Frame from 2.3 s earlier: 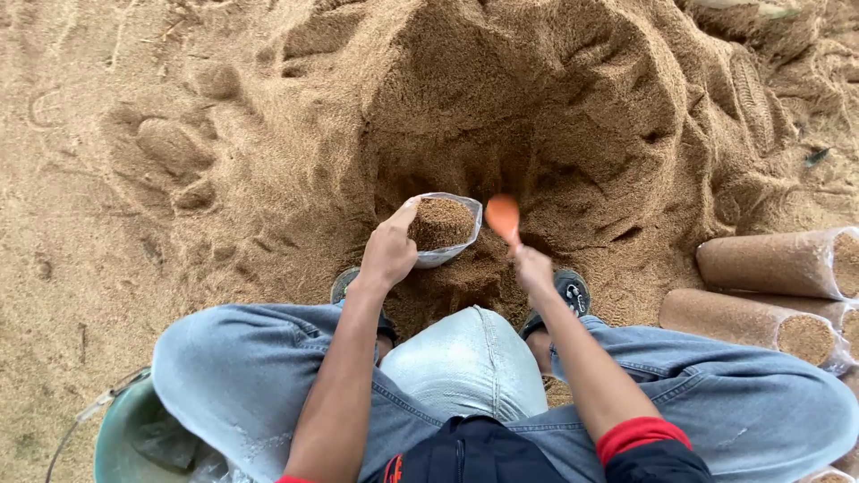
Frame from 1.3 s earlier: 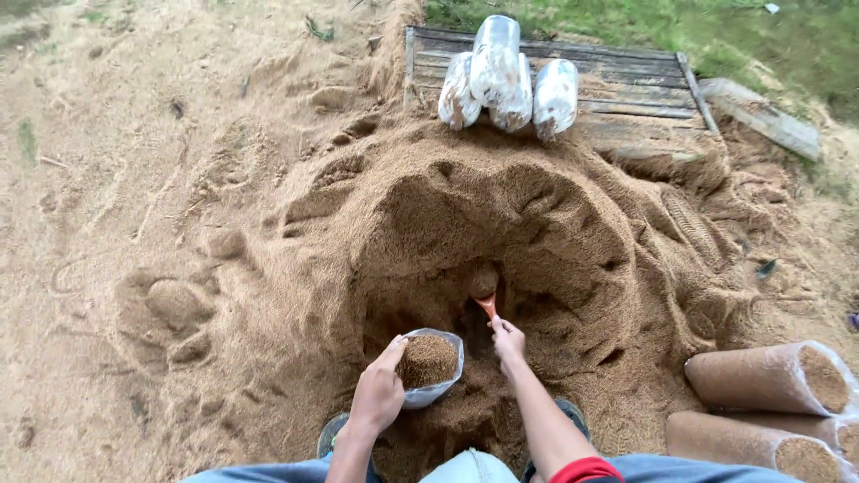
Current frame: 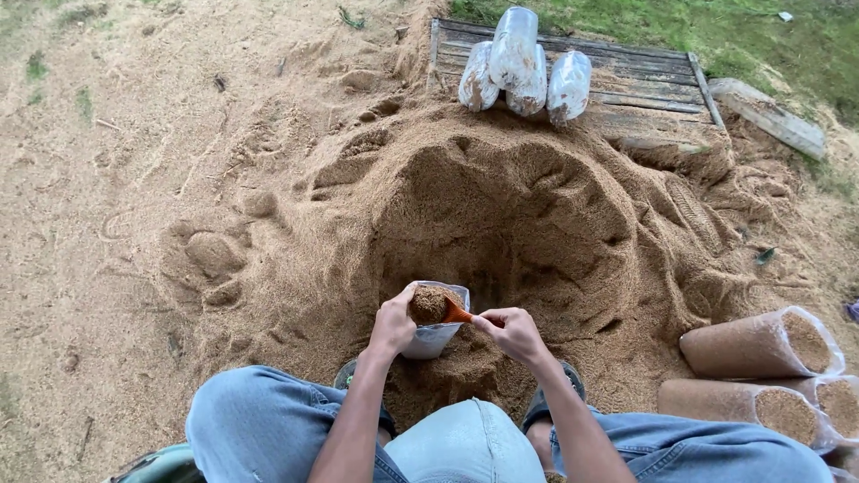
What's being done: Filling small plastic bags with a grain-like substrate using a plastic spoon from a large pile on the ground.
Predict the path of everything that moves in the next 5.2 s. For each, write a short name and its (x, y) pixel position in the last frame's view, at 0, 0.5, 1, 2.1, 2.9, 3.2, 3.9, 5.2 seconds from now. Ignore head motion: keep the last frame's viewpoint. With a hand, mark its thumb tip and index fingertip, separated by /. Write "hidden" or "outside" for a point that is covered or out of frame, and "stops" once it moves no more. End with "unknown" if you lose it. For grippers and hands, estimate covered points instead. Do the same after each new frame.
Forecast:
orange plastic spoon: (450, 311) (451, 294) (547, 241) (511, 269) (562, 207) (540, 211) (485, 233) (514, 281)
plastic bag filled with substrate: (435, 322) (436, 318) (486, 258) (476, 230) (483, 248) (461, 248) (458, 253) (462, 244)
left hand: (401, 318)/(417, 286) (403, 317)/(420, 284) (457, 266)/(469, 226) (448, 243)/(456, 211) (481, 243)/(479, 226) (444, 250)/(443, 225) (431, 259)/(441, 224) (435, 263)/(445, 234)
right hand: (476, 322)/(472, 326) (485, 315)/(480, 309) (553, 275)/(540, 276) (516, 271)/(509, 278) (576, 215)/(578, 236) (559, 224)/(554, 237) (497, 235)/(503, 251) (526, 295)/(520, 303)

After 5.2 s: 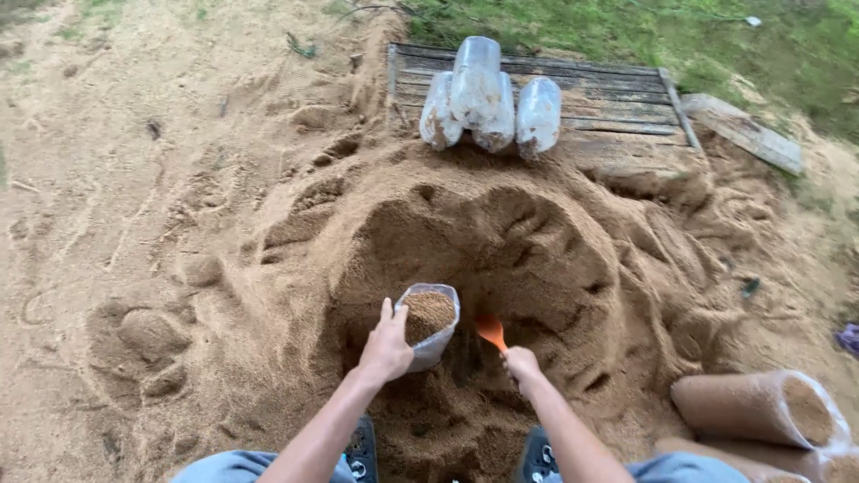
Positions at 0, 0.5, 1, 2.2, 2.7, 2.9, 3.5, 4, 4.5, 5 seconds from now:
orange plastic spoon: (493, 334) (479, 310) (504, 284) (428, 310) (474, 275) (484, 341) (468, 320) (487, 284) (441, 308) (432, 323)
left hand: (398, 351)/(409, 311) (398, 349)/(401, 303) (386, 335)/(399, 299) (379, 324)/(395, 288) (379, 333)/(397, 298) (379, 336)/(398, 300) (386, 344)/(408, 299) (386, 344)/(402, 299) (393, 348)/(402, 308) (386, 344)/(402, 303)
right hand: (506, 350)/(500, 359) (480, 306)/(475, 310) (514, 289)/(513, 302) (458, 334)/(450, 320) (493, 319)/(486, 313) (498, 364)/(493, 365) (473, 324)/(468, 332) (508, 295)/(506, 307) (474, 323)/(477, 318) (464, 337)/(468, 354)

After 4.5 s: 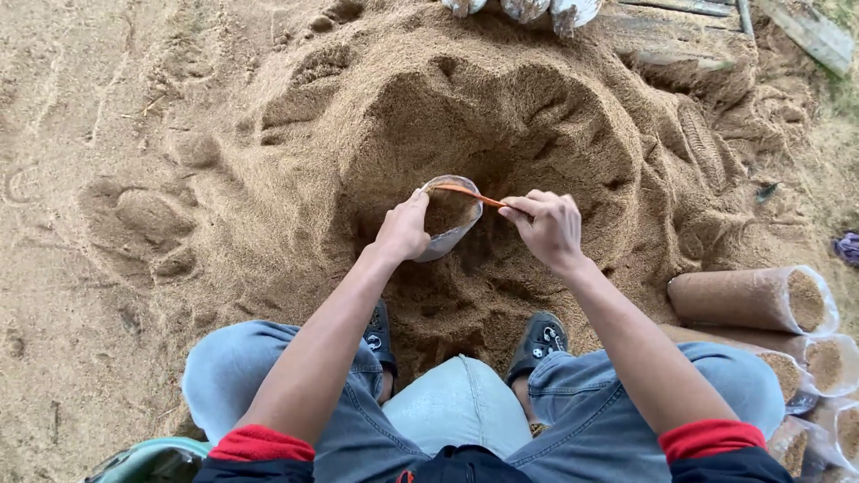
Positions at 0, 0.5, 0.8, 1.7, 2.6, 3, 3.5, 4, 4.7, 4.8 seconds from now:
orange plastic spoon: (468, 193) (458, 210) (462, 201) (453, 206) (450, 207) (478, 168) (497, 162) (479, 170) (474, 175) (488, 167)
plastic bag filled with substrate: (447, 217) (440, 223) (443, 218) (438, 218) (437, 218) (441, 213) (467, 212) (467, 215) (469, 217) (477, 216)
left hand: (414, 235)/(423, 196) (407, 230)/(423, 190) (408, 226)/(430, 192) (403, 212)/(406, 211) (402, 212)/(402, 213) (404, 211)/(403, 214) (428, 205)/(416, 214) (434, 217)/(424, 224) (435, 218)/(426, 225) (445, 210)/(438, 217)
right hand: (503, 210)/(505, 206) (491, 224)/(493, 242) (494, 213)/(499, 233) (487, 219)/(493, 236) (483, 220)/(490, 235) (497, 197)/(496, 215) (508, 210)/(510, 222) (501, 209)/(503, 218) (509, 212)/(511, 217) (520, 208)/(521, 215)

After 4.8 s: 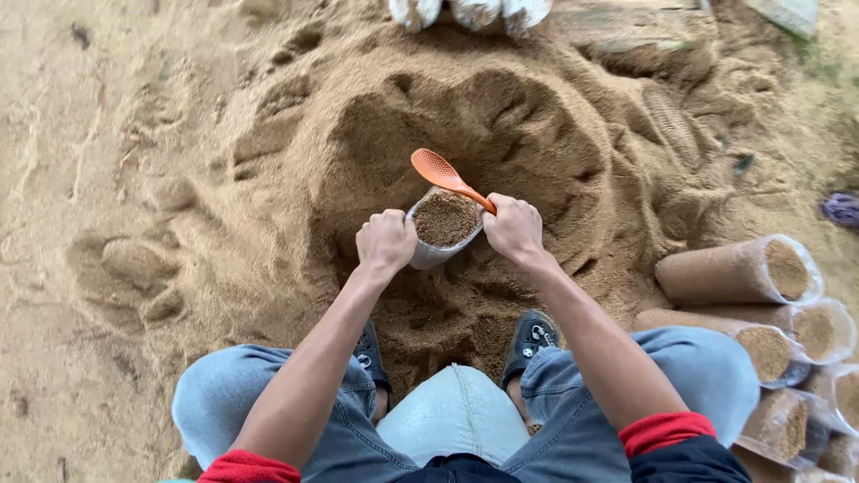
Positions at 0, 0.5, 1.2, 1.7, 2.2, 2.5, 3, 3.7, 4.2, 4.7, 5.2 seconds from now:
orange plastic spoon: (447, 177) (640, 157) (834, 410) (744, 452) (737, 458) (748, 457) outside outside outside outside (787, 414)
plastic bag filled with substrate: (443, 225) (663, 279) (804, 460) (719, 469) (715, 471) (717, 468) outside outside outside outside outside
left hand: (410, 224)/(407, 231) (551, 199)/(537, 210) (717, 363)/(685, 362) (671, 407)/(656, 405) (679, 436)/(659, 422) (663, 430)/(651, 422) (740, 479)/(721, 473) outside outside/(693, 471) (721, 472)/(697, 453) (728, 471)/(717, 445)
right hand: (483, 213)/(486, 220) (654, 233)/(642, 246) (780, 444)/(757, 451) (707, 479)/outside (702, 482)/outside outside outside outside outside outside (778, 475)/(745, 466)

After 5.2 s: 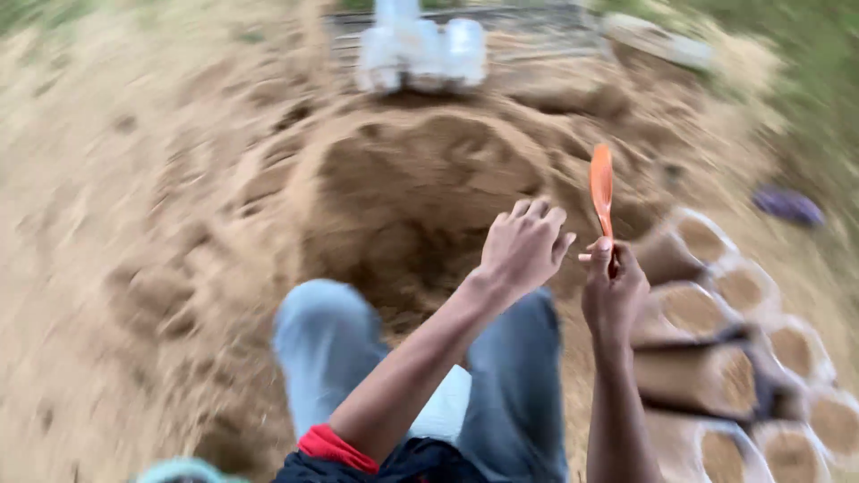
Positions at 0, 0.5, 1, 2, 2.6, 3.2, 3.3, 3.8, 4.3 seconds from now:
orange plastic spoon: (603, 192) (141, 288) (105, 455) (106, 430) (113, 446) (112, 447) (110, 447) (88, 443) (53, 375)
empty clear plastic bag: hidden outside outside (187, 457) (207, 465) outside outside outside (19, 412)
left hand: (563, 238)/(556, 226) (206, 307)/(198, 302) (224, 448)/(211, 460) (169, 459)/(169, 467) (173, 474)/outside (120, 482)/outside (169, 452)/outside outside outside
right hand: (606, 238)/(592, 248) (187, 297)/(215, 291) (132, 433)/(155, 428) (143, 404)/(157, 402) (147, 411)/(160, 411) (147, 412)/(159, 410) (148, 412)/(161, 410) (128, 408)/(140, 406) (107, 354)/(118, 353)

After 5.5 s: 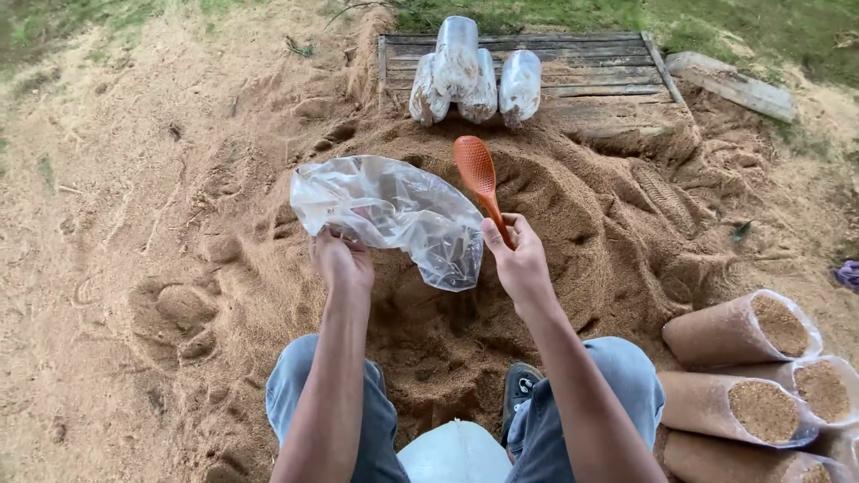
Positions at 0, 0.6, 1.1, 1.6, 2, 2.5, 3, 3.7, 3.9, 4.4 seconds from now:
orange plastic spoon: (482, 181) (500, 164) (571, 168) (514, 175) (481, 178) (489, 178) (468, 180) (459, 209) (443, 222) (450, 222)
empty clear plastic bag: (392, 215) (412, 216) (486, 174) (438, 215) (440, 226) (459, 249) (464, 256) (457, 264) (454, 281) (454, 269)
left hand: (334, 229)/(326, 216) (330, 230)/(334, 223) (423, 215)/(408, 206) (459, 261)/(460, 263) (414, 246)/(410, 240) (408, 259)/(421, 236) (425, 270)/(473, 243) (407, 274)/(437, 239) (415, 288)/(442, 244) (418, 287)/(434, 235)
right hand: (484, 221)/(485, 225) (500, 219)/(502, 212) (527, 212)/(546, 203) (490, 224)/(505, 218) (474, 238)/(490, 221) (494, 226)/(503, 228) (490, 222)/(497, 221) (493, 244)/(489, 241) (479, 253)/(475, 249) (478, 256)/(484, 248)

